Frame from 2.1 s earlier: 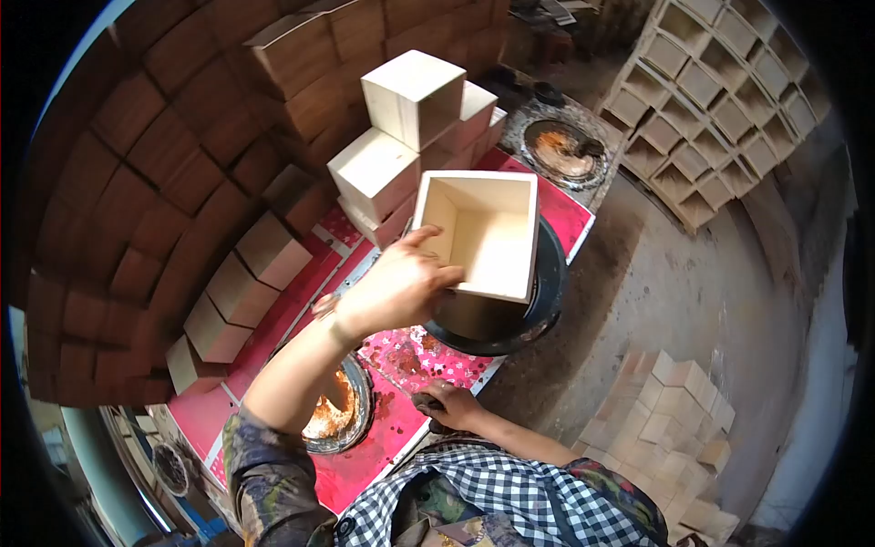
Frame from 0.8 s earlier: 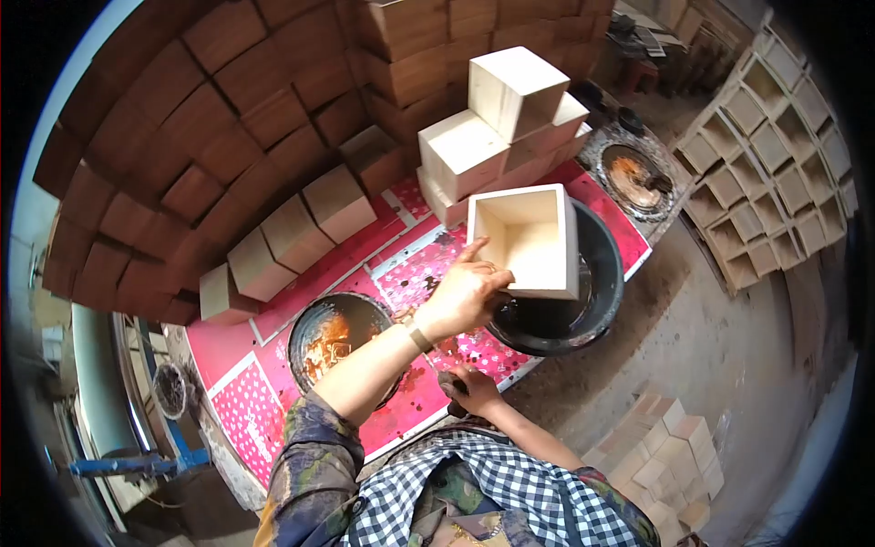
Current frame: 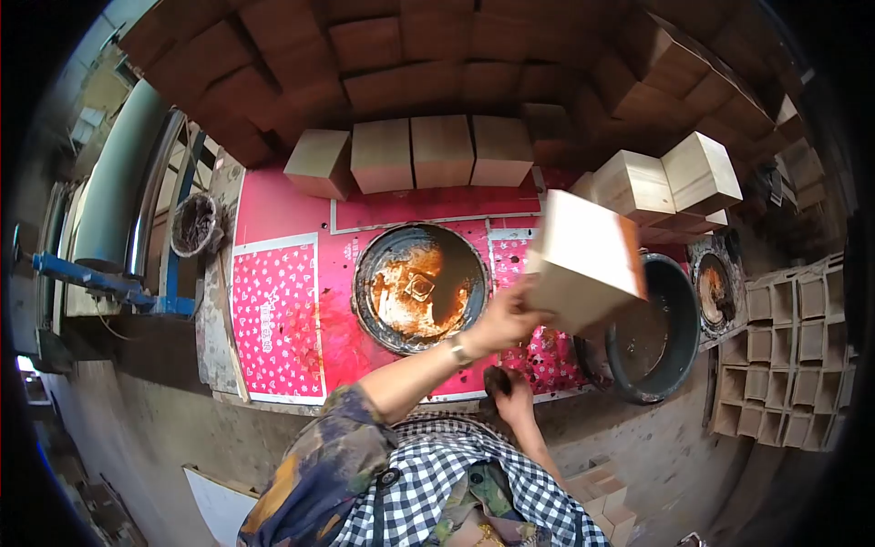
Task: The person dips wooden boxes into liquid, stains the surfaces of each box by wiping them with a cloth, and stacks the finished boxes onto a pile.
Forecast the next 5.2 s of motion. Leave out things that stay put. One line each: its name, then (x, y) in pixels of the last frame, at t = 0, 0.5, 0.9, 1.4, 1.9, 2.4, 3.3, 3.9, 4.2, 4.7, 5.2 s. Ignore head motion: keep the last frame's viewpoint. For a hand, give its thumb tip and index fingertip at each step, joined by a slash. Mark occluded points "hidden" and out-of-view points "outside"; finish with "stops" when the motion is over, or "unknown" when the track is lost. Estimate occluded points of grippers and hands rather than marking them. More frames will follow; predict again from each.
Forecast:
open-topped square wooden box: (585, 263) (401, 285) (408, 291) (417, 294) (414, 295) (407, 295) (421, 292) (434, 291) (430, 291) (429, 290) (418, 290)
dark stained cloth: (496, 382) (457, 292) (391, 298) (361, 295) (360, 316) (465, 305) (432, 260) (400, 246) (448, 281) (474, 356) (433, 259)
left hand: (551, 317)/(553, 295) (387, 301)/(385, 285) (394, 338)/(397, 319) (388, 338)/(394, 328) (388, 335)/(390, 327) (370, 295)/(382, 285) (406, 331)/(416, 320) (404, 334)/(412, 323) (408, 330)/(416, 319) (392, 314)/(405, 295) (397, 329)/(406, 320)
right hand: (489, 382)/(498, 369) (453, 295)/(463, 281) (399, 306)/(395, 288) (371, 315)/(359, 297) (373, 321)/(363, 308) (458, 303)/(473, 295) (431, 273)/(436, 261) (406, 256)/(405, 242) (451, 288)/(451, 272) (472, 362)/(480, 346) (432, 270)/(443, 254)

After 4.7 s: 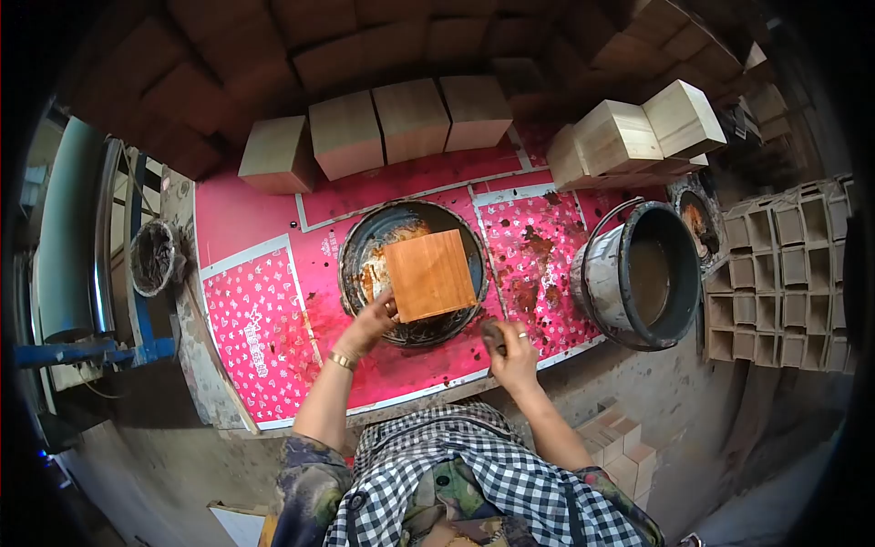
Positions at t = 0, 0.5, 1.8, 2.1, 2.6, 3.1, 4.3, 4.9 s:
open-topped square wooden box: (429, 275) (415, 276) (420, 279) (425, 278) (421, 262) (422, 266) (367, 296) (380, 304)
dark stained cloth: (492, 335) (429, 240) (438, 334) (497, 308) (384, 280) (348, 262) (403, 252) (412, 239)
left hand: (396, 309)/(403, 284) (402, 323)/(409, 311) (399, 335)/(405, 312) (394, 257)/(400, 249) (391, 328)/(399, 318) (393, 329)/(402, 314) (325, 301)/(332, 280) (332, 312)/(334, 288)
right hand: (491, 342)/(496, 324) (430, 253)/(439, 233) (444, 341)/(437, 323) (489, 308)/(499, 295) (394, 290)/(387, 268) (361, 271)/(350, 257) (400, 265)/(405, 241) (409, 241)/(421, 221)

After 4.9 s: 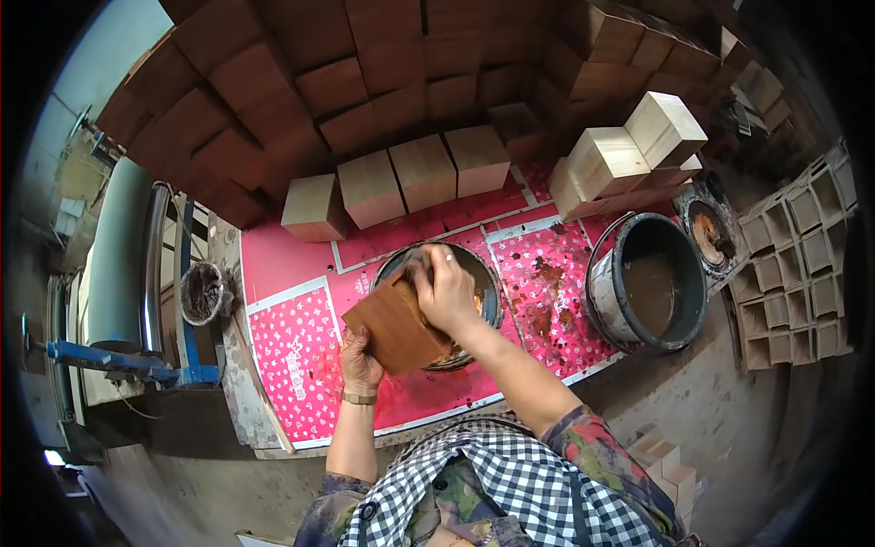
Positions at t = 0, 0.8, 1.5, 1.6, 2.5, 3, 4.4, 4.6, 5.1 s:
open-topped square wooden box: (399, 323) (388, 323) (379, 325) (385, 316) (391, 356) (382, 353) (338, 376) (346, 382) (357, 385)
dark stained cloth: (417, 264) (400, 274) (451, 288) (396, 351) (436, 286) (379, 328) (359, 332) (325, 345) (371, 380)
left hand: (359, 329)/(362, 311) (349, 338)/(348, 314) (380, 376)/(378, 372) (393, 379)/(388, 374) (386, 413)/(388, 407) (379, 403)/(382, 400) (386, 393)/(366, 383) (339, 420)/(337, 399) (353, 419)/(348, 419)
right hand: (414, 265)/(424, 250) (395, 270)/(402, 253) (439, 301)/(443, 281) (391, 358)/(386, 337) (427, 295)/(435, 286) (372, 344)/(370, 317) (360, 338)/(355, 322) (329, 349)/(322, 338) (379, 380)/(372, 372)

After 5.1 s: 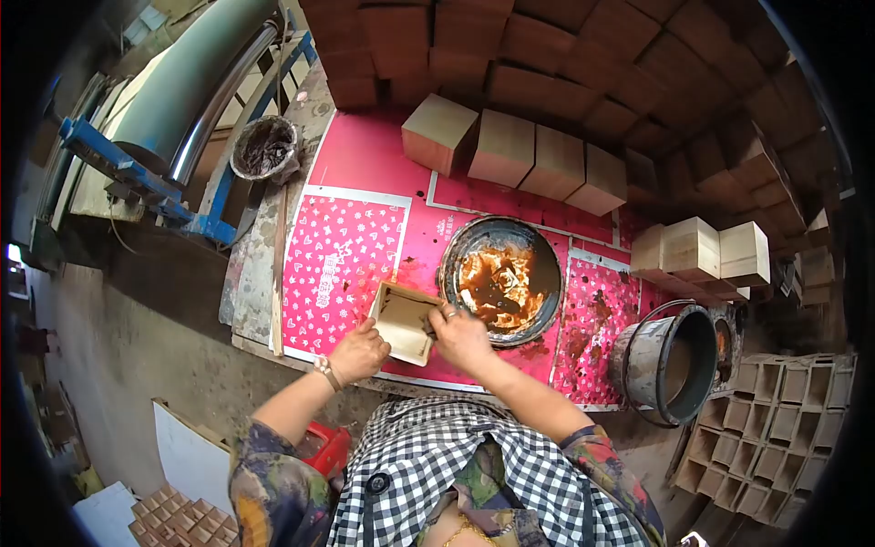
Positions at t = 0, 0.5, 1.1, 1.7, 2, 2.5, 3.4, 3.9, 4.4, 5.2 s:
dark stained cloth: (433, 325) hidden hidden hidden hidden hidden hidden (442, 287) (415, 353) (420, 290)
left hand: (383, 355)/(378, 353) (394, 370)/(406, 337) (476, 377)/(499, 368) (481, 386)/(500, 379) (481, 387)/(499, 381) (478, 387)/(493, 381) (386, 369)/(393, 361) (382, 351)/(391, 329) (387, 354)/(386, 345) (402, 358)/(405, 354)
right hand: (441, 330)/(439, 319) (412, 302)/(413, 287) (471, 357)/(475, 350) (486, 366)/(491, 364) (489, 367)/(494, 367) (479, 370)/(484, 373) (435, 351)/(436, 341) (437, 297)/(444, 286) (426, 360)/(421, 347) (434, 299)/(432, 286)

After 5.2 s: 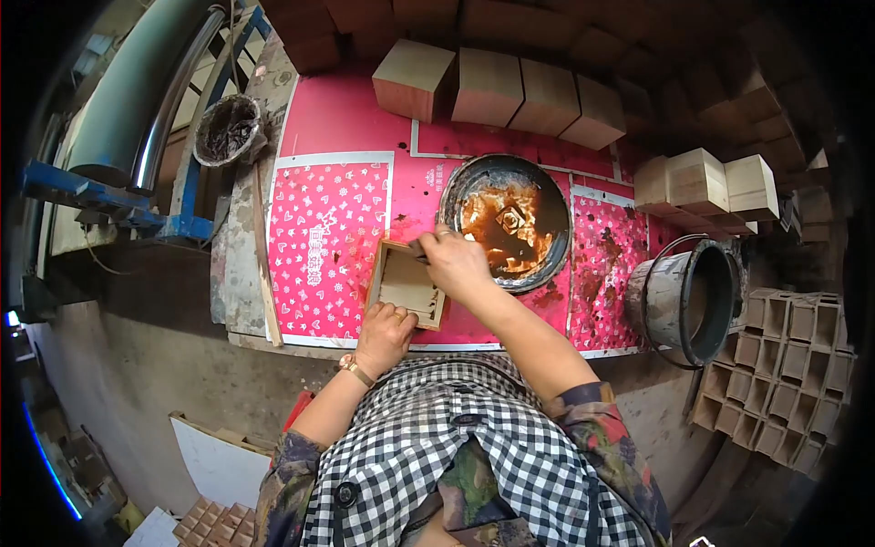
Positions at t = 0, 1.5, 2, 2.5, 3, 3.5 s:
open-topped square wooden box: (407, 284) (464, 302) (430, 344) (434, 328) (454, 311) (464, 300)
dark stained cloth: (418, 249) hidden hidden hidden hidden (538, 239)
left hand: (409, 327)/(411, 322) (485, 345)/(486, 338) (473, 376)/(471, 368) (466, 361)/(465, 351) (481, 345)/(481, 335) (481, 334)/(484, 325)
right hand: (435, 257)/(431, 243) (519, 267)/(513, 259) (478, 272)/(469, 262) (488, 265)/(481, 253) (511, 261)/(498, 244) (538, 244)/(537, 236)

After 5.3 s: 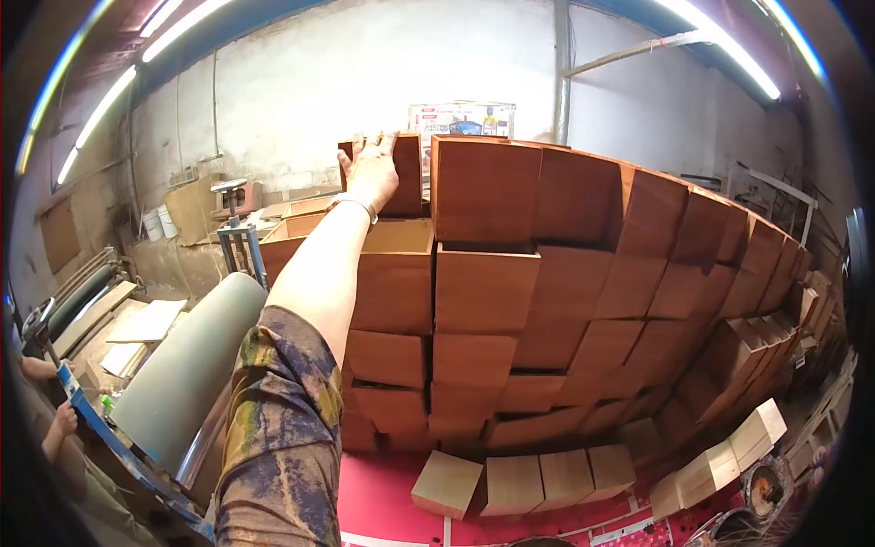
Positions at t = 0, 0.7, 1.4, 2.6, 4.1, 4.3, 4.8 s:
open-topped square wooden box: (446, 484) (446, 484) (446, 484) (454, 504) outside outside (756, 535)

